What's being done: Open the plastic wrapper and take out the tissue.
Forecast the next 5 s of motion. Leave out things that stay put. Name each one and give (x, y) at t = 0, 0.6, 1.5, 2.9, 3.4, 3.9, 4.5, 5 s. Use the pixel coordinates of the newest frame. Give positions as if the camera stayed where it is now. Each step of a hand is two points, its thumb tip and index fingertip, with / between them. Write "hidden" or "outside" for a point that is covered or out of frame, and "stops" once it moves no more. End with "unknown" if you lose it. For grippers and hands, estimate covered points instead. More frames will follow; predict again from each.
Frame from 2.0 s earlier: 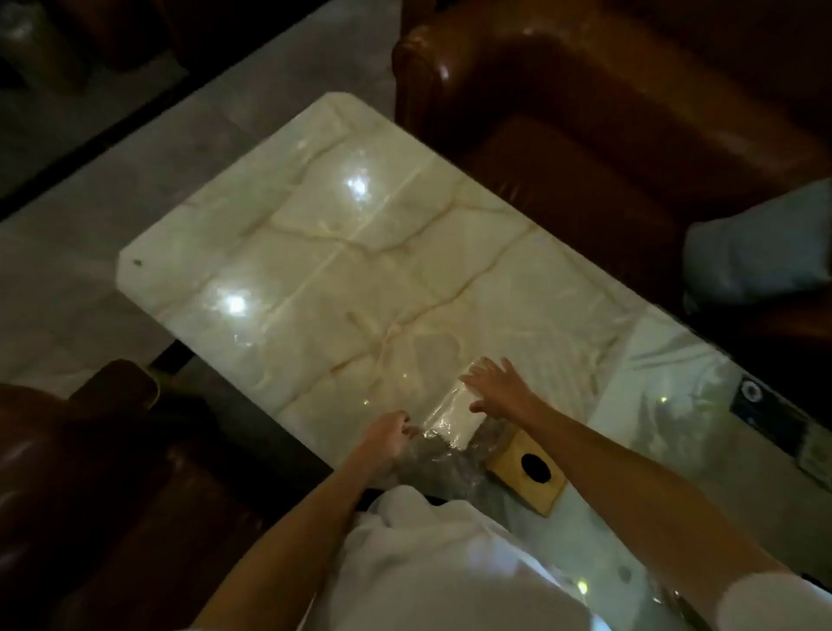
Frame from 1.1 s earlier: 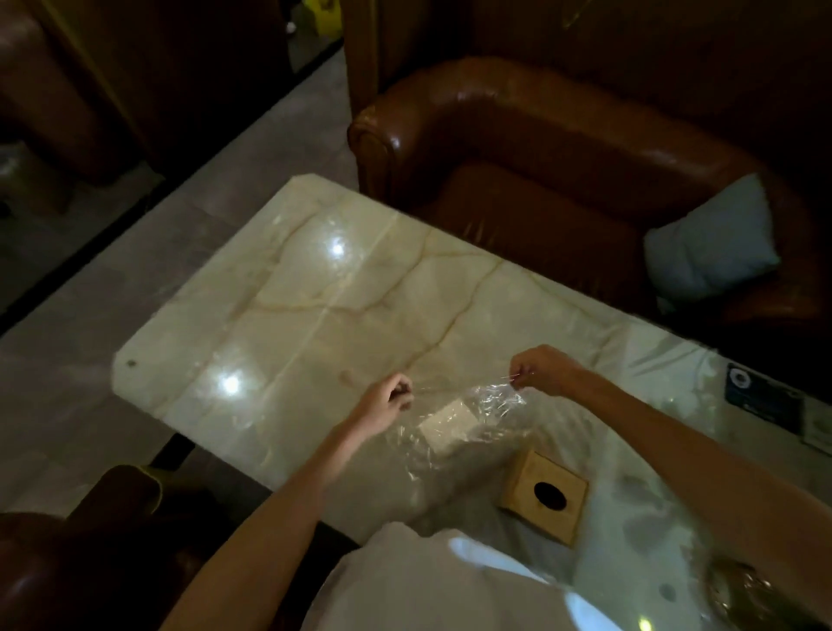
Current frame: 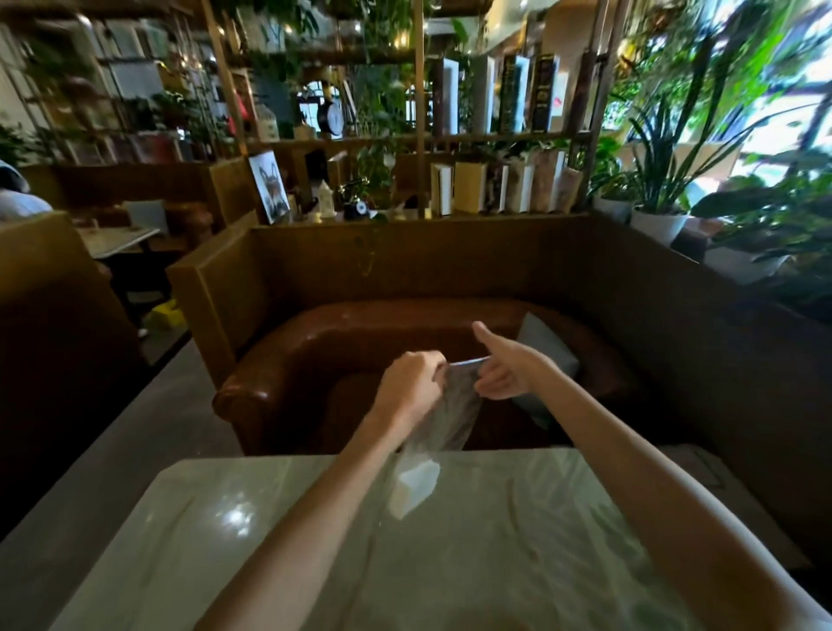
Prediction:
clear plastic wrapper: (439, 423) (476, 371) (497, 299) (461, 257) (504, 263) (523, 276) (449, 337) (375, 529)
white tissue stack: (415, 487) (461, 423) (474, 367) (489, 340) (546, 380) (565, 388) (459, 408) (372, 560)
left hand: (445, 366)/(443, 372) (412, 323)/(409, 312) (497, 207)/(506, 214) (445, 199)/(431, 152) (468, 92)/(472, 92) (517, 126)/(500, 144) (498, 234)/(482, 253) (392, 465)/(386, 471)
right hand: (470, 332)/(479, 379) (468, 319)/(461, 331) (481, 182)/(469, 177) (494, 211)/(493, 197) (556, 231)/(559, 215) (584, 246)/(586, 231) (497, 309)/(497, 272) (432, 508)/(418, 508)

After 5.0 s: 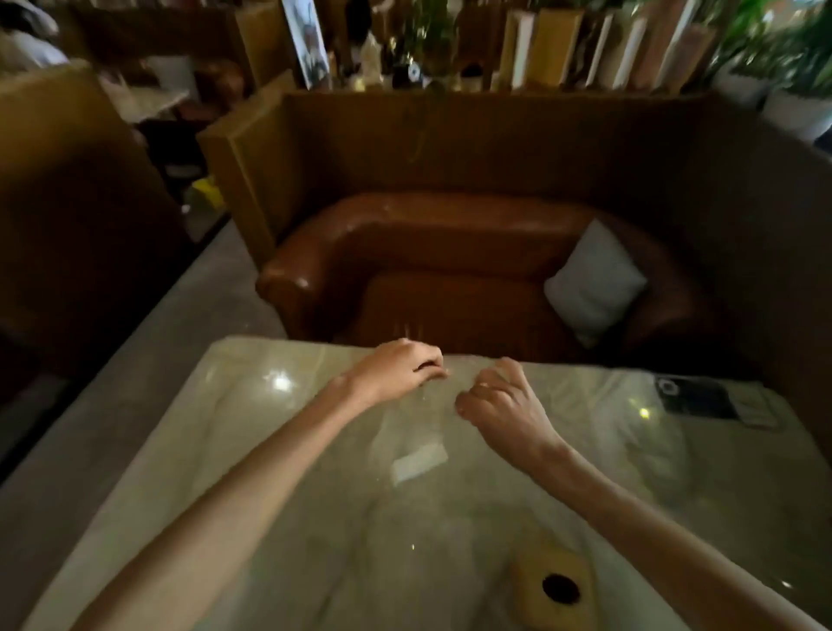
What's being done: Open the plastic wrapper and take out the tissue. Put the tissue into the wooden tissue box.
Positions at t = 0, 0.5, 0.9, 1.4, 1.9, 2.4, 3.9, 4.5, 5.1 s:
clear plastic wrapper: (426, 436) (421, 495) (425, 495) (430, 488) (436, 484) (415, 490) (438, 536) stops
white tissue stack: (420, 462) (416, 498) (409, 510) (408, 523) (403, 510) (439, 523) outside outside outside
wooden tissue box: (556, 585) (556, 585) (556, 585) (556, 585) (556, 585) (556, 585) (556, 585) (556, 585) (566, 556)
left hand: (447, 374)/(440, 379) (419, 437)/(416, 440) (430, 441)/(422, 442) (423, 430)/(415, 435) (419, 434)/(408, 438) (419, 444)/(416, 446) outside/(460, 600) (506, 601)/(509, 589) (540, 572)/(546, 560)
right hand: (486, 422)/(472, 420) (474, 533)/(467, 531) (439, 519)/(414, 497) (424, 519)/(423, 507) (412, 496)/(415, 487) (449, 506)/(436, 507) outside/(666, 627) (629, 604)/(623, 586) (578, 579)/(588, 520)

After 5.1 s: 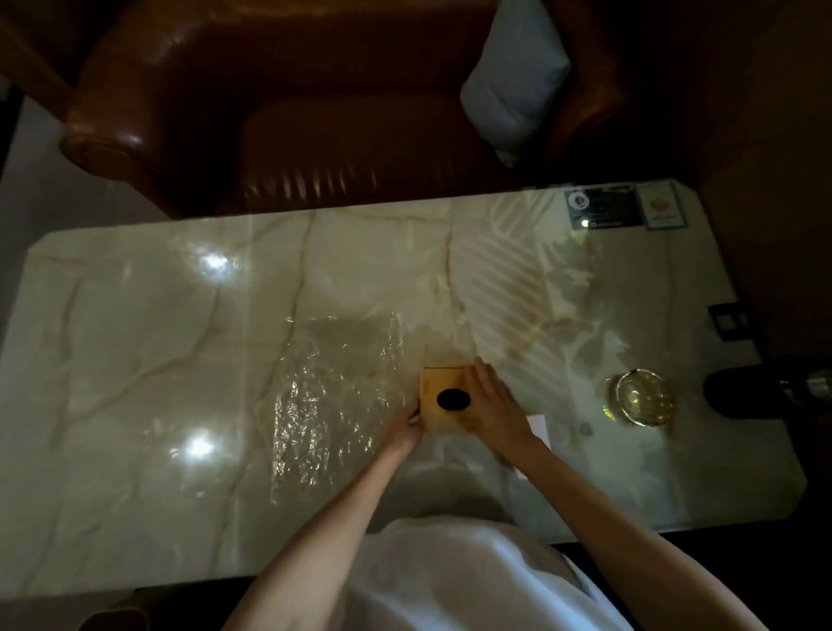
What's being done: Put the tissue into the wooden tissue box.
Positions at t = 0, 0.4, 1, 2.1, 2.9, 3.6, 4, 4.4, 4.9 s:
white tissue stack: (536, 436) (536, 436) (536, 436) (538, 442) (551, 395) (571, 387) (544, 401) (526, 412) (491, 432)
left hand: (423, 421)/(432, 408) (420, 423)/(428, 411) (421, 433)/(427, 421) (557, 459)/(544, 429) (535, 394)/(532, 371) (565, 399)/(555, 377) (542, 424)/(534, 392) (525, 437)/(520, 399) (473, 455)/(469, 408)
right hand: (461, 418)/(473, 364) (475, 427)/(456, 371) (470, 356)/(472, 350) (534, 457)/(546, 449) (568, 402)/(570, 379) (592, 388)/(588, 368) (577, 404)/(558, 362) (549, 416)/(527, 380) (493, 437)/(481, 405)

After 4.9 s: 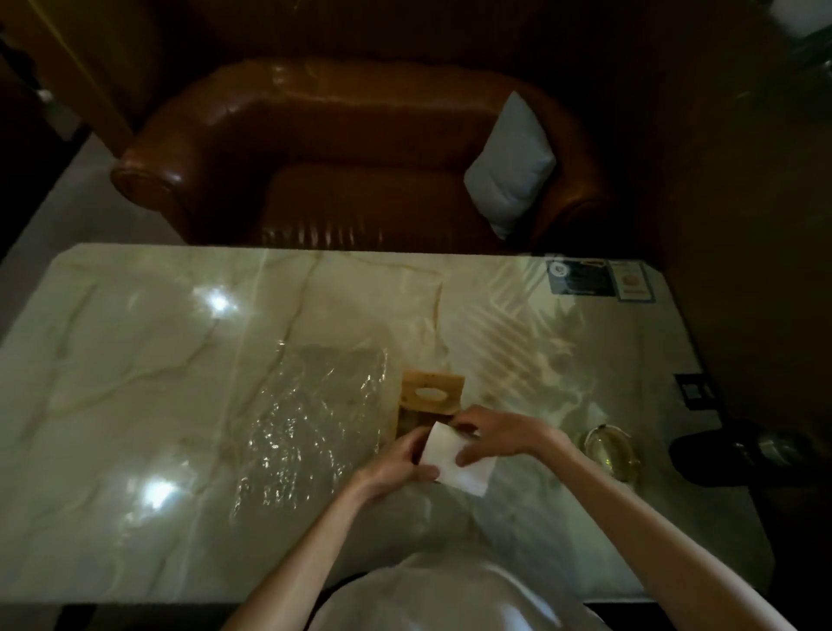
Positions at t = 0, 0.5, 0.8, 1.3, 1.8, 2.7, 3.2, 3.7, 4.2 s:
white tissue stack: (458, 458) (419, 431) (421, 429) (425, 441) (419, 437) (418, 442) (436, 438) stops
left hand: (437, 476)/(440, 433) (405, 456)/(400, 442) (401, 448)/(389, 436) (395, 469)/(397, 453) (400, 461)/(399, 441) (394, 471)/(395, 440) (428, 445)/(420, 425) (421, 439)/(423, 433) (415, 376)/(422, 410)
right hand: (458, 458)/(450, 429) (424, 430)/(417, 414) (430, 423)/(422, 412) (431, 434)/(429, 436) (434, 423)/(433, 415) (405, 454)/(413, 419) (448, 434)/(451, 424) (452, 430)/(453, 425) (465, 382)/(457, 415)

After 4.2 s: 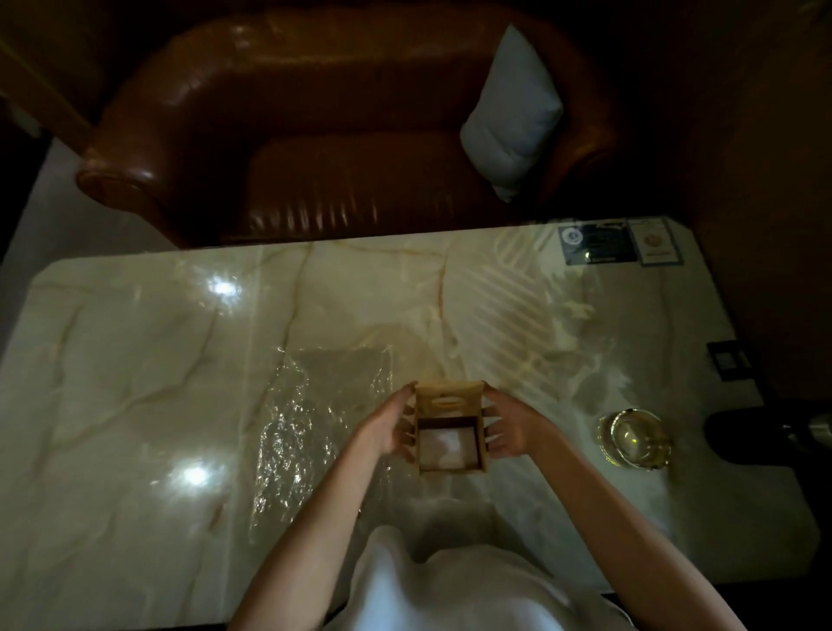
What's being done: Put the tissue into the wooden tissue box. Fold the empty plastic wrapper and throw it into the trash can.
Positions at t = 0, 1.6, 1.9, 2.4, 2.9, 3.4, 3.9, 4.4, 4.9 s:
white tissue stack: (450, 448) (492, 380) (581, 328) hidden hidden hidden hidden hidden hidden
wooden tissue box: (450, 436) (485, 385) (566, 338) (696, 319) (721, 320) (708, 310) stops
left hand: (420, 384)/(432, 420) (468, 407)/(475, 394) (543, 339)/(547, 330) (683, 289)/(679, 287) (703, 281)/(689, 276) (501, 363)/(504, 357) (345, 436)/(342, 419) (221, 455)/(230, 455) (252, 429)/(256, 429)
right hand: (475, 385)/(470, 420) (513, 404)/(520, 399) (588, 357)/(589, 358) (700, 331)/(689, 337) (723, 326)/(708, 331) (581, 369)/(591, 366) (472, 426)/(482, 390) (381, 433)/(393, 409) (376, 429)/(388, 421)

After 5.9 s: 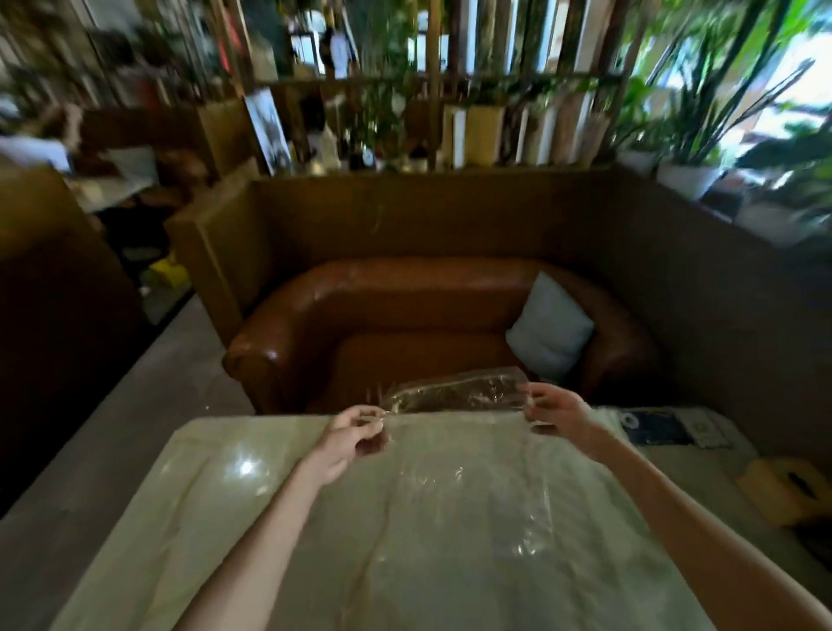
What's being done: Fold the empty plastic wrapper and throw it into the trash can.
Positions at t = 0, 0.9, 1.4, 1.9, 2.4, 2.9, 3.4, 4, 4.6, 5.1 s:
clear plastic wrapper: (462, 442) (517, 206) (527, 202) (543, 190) (486, 194) (511, 191) (558, 204) (536, 270) (475, 233) (472, 247)
left hand: (380, 431)/(383, 418) (404, 121)/(423, 114) (405, 116)/(423, 107) (551, 112)/(546, 105) (485, 118)/(452, 117) (467, 156)/(465, 147) (496, 111)/(506, 95) (572, 221)/(575, 216) (495, 209)/(495, 214) (470, 216)/(478, 213)
right hand: (528, 416)/(519, 394) (695, 80)/(715, 62) (676, 65)/(685, 24) outside (578, 152)/(565, 125) (613, 147)/(589, 133) (753, 76)/(674, 73) (614, 116)/(610, 103) (550, 215)/(525, 209) (541, 220)/(524, 237)

